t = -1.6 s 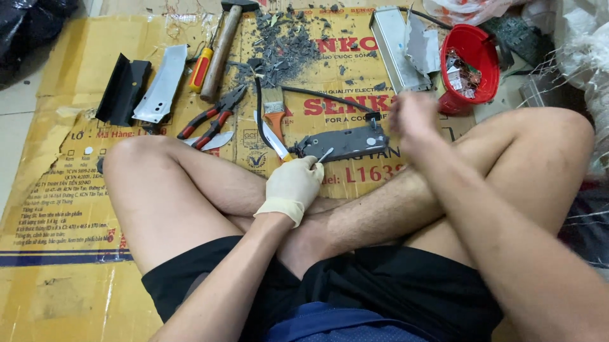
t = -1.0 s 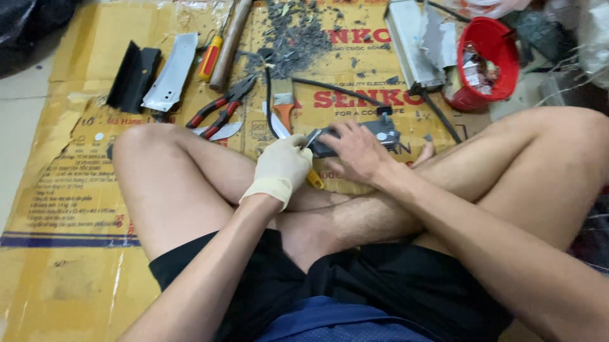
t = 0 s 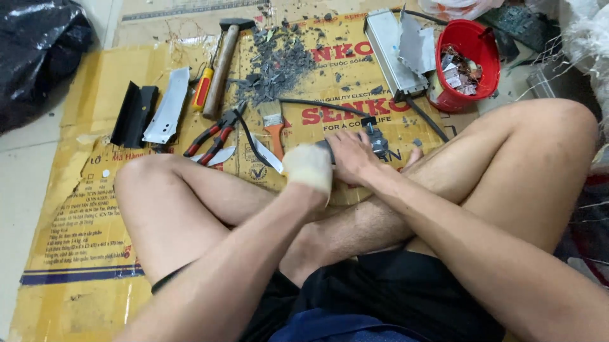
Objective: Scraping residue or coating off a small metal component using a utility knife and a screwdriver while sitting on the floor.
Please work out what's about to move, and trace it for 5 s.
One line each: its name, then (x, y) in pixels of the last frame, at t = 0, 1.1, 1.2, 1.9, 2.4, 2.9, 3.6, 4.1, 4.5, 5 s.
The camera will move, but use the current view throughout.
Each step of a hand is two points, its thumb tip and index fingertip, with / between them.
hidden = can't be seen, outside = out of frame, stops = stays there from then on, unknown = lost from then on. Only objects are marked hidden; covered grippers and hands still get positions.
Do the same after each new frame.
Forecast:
dark grey potted module with black cables: (350, 148) (346, 152) (347, 153) (350, 155) (345, 164) (340, 164) (341, 166) (341, 165) (344, 171) (339, 167)
left hand: (319, 158)/(319, 163) (298, 160)/(288, 162) (294, 158)/(284, 157) (302, 163)/(301, 172) (280, 166)/(284, 168) (293, 168)/(296, 167) (290, 168)/(297, 170) (295, 162)/(298, 165) (299, 155)/(302, 160) (296, 158)/(297, 160)
right hand: (326, 169)/(327, 138) (305, 148)/(307, 147) (306, 149)/(308, 149) (305, 154)/(309, 153) (301, 148)/(309, 151) (304, 143)/(312, 149) (306, 141)/(312, 146) (305, 140)/(312, 146) (308, 137)/(315, 145) (303, 134)/(312, 143)

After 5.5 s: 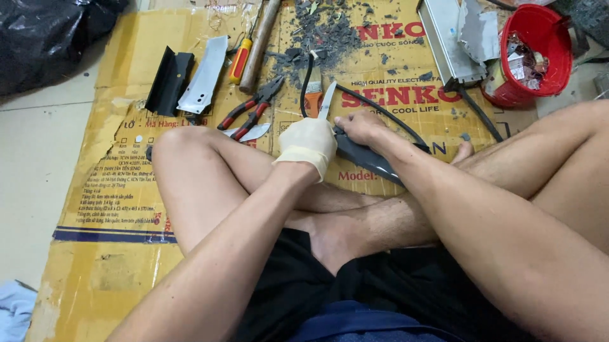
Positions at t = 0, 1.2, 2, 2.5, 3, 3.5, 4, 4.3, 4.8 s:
dark grey potted module with black cables: (371, 157) (376, 159) (375, 151) (386, 154) (381, 157) (376, 154) (375, 154) (375, 154) (378, 161)
left hand: (325, 133)/(324, 140) (331, 148)/(332, 151) (334, 131)/(327, 129) (364, 127)/(359, 130) (336, 149)/(338, 156) (323, 140)/(329, 146) (321, 148)/(328, 148) (323, 148)/(330, 148) (337, 149)/(336, 150)
right hand: (333, 123)/(343, 132) (367, 112)/(373, 124) (342, 154)/(355, 134) (339, 166)/(368, 118) (345, 160)/(359, 141) (345, 158)/(362, 141) (344, 158)/(363, 142) (344, 158)/(363, 142) (355, 151)/(360, 143)

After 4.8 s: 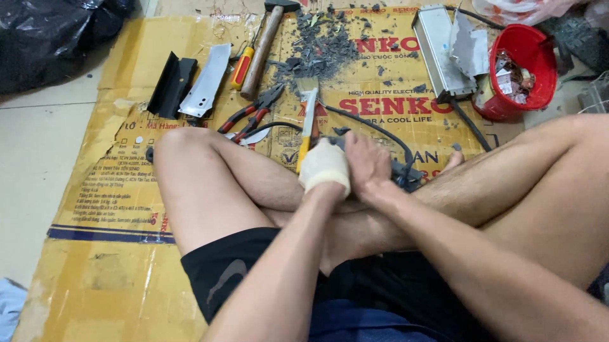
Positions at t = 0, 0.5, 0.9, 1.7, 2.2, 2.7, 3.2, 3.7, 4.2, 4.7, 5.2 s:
dark grey potted module with black cables: (371, 164) (368, 147) (367, 150) (371, 150) (369, 150) (371, 149) (373, 148) (372, 150) (383, 147) (377, 144) (379, 143)
left hand: (333, 151)/(331, 152) (322, 150)/(328, 149) (316, 158)/(323, 154) (320, 161)/(320, 156) (324, 151)/(312, 154) (311, 154)/(316, 159) (320, 151)/(323, 158) (312, 151)/(315, 155) (323, 148)/(327, 143) (332, 151)/(336, 149) (339, 147)/(336, 147)
right hand: (350, 154)/(354, 147) (341, 156)/(366, 136) (338, 163)/(358, 146) (346, 165)/(355, 137) (347, 165)/(355, 137) (346, 167)/(357, 139) (348, 166)/(357, 139) (347, 166)/(355, 139) (361, 157)/(373, 127) (345, 153)/(355, 131) (347, 154)/(357, 131)

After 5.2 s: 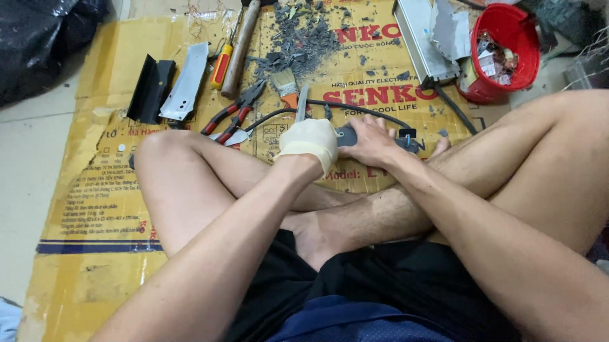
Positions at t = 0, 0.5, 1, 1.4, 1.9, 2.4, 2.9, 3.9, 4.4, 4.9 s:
screwdriver with orange-brown handle: hidden hidden hidden (330, 142) hidden hidden hidden (324, 143) (320, 147) (317, 149)
small pale metal component: hidden hidden hidden hidden hidden hidden hidden (337, 125) (328, 134) (329, 133)
left hand: (325, 145)/(323, 145) (336, 150)/(337, 155) (315, 148)/(321, 145) (329, 150)/(336, 147) (324, 136)/(316, 138) (346, 125)/(336, 124) (292, 126)/(307, 128) (319, 157)/(322, 159) (324, 152)/(327, 155) (312, 141)/(321, 133)
right hand: (335, 152)/(345, 129) (336, 154)/(345, 133) (329, 147)/(336, 127) (362, 107)/(369, 108) (341, 152)/(353, 134) (339, 156)/(353, 135) (336, 162)/(353, 141) (332, 152)/(348, 131) (334, 128)/(335, 137) (329, 138)/(331, 136)

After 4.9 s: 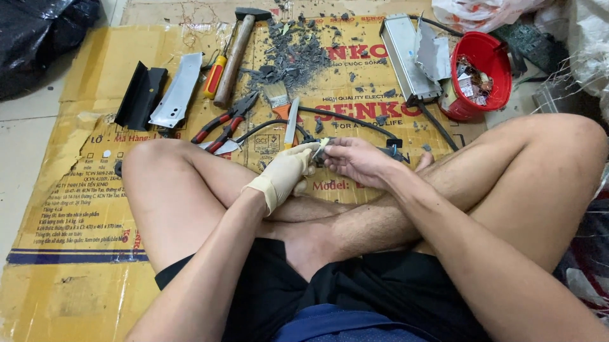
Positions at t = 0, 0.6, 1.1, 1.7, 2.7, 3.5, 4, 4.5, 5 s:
screwdriver with orange-brown handle: (312, 158) (304, 162) (313, 158) (313, 155) (293, 185) (294, 175) (291, 173) (292, 176) (286, 177)
left hand: (307, 150)/(316, 142) (304, 149)/(305, 142) (309, 150)/(319, 146) (307, 148)/(317, 145) (305, 166)/(299, 184) (304, 168)/(294, 171) stops
right hand: (324, 147)/(326, 145) (324, 148)/(323, 144) (323, 147)/(326, 150) (341, 139)/(340, 134) (327, 182)/(338, 181) (330, 176)/(342, 180) (327, 176)/(341, 176) (328, 174)/(343, 185) (327, 178)/(353, 182)

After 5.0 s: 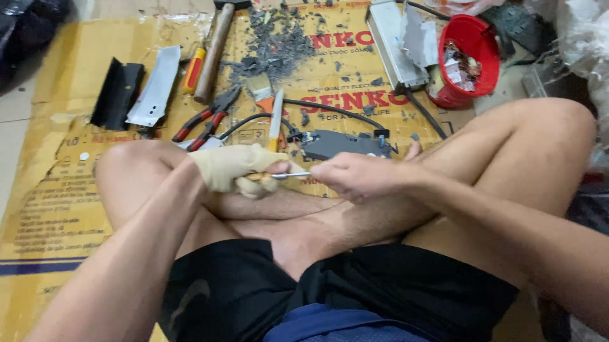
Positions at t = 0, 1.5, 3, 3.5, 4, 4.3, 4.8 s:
screwdriver with orange-brown handle: (274, 176) (292, 166) hidden hidden hidden hidden hidden
yellow-handled utility knife: (273, 139) (273, 105) (255, 184) (258, 189) (256, 190) (253, 198) (247, 198)
small pale metal component: hidden (327, 133) (329, 137) (328, 139) (323, 149) stops
left hand: (287, 164)/(278, 172) (280, 115)/(287, 99) (318, 146)/(327, 133) (325, 148)/(328, 138) (321, 157)/(325, 152) (320, 151)/(323, 148) (323, 152)/(322, 146)
right hand: (315, 175)/(342, 178) (336, 132)/(331, 127) (333, 135)/(329, 133) (334, 137)/(331, 135) (329, 147)/(325, 145) (328, 147)/(324, 145) (333, 141)/(325, 142)

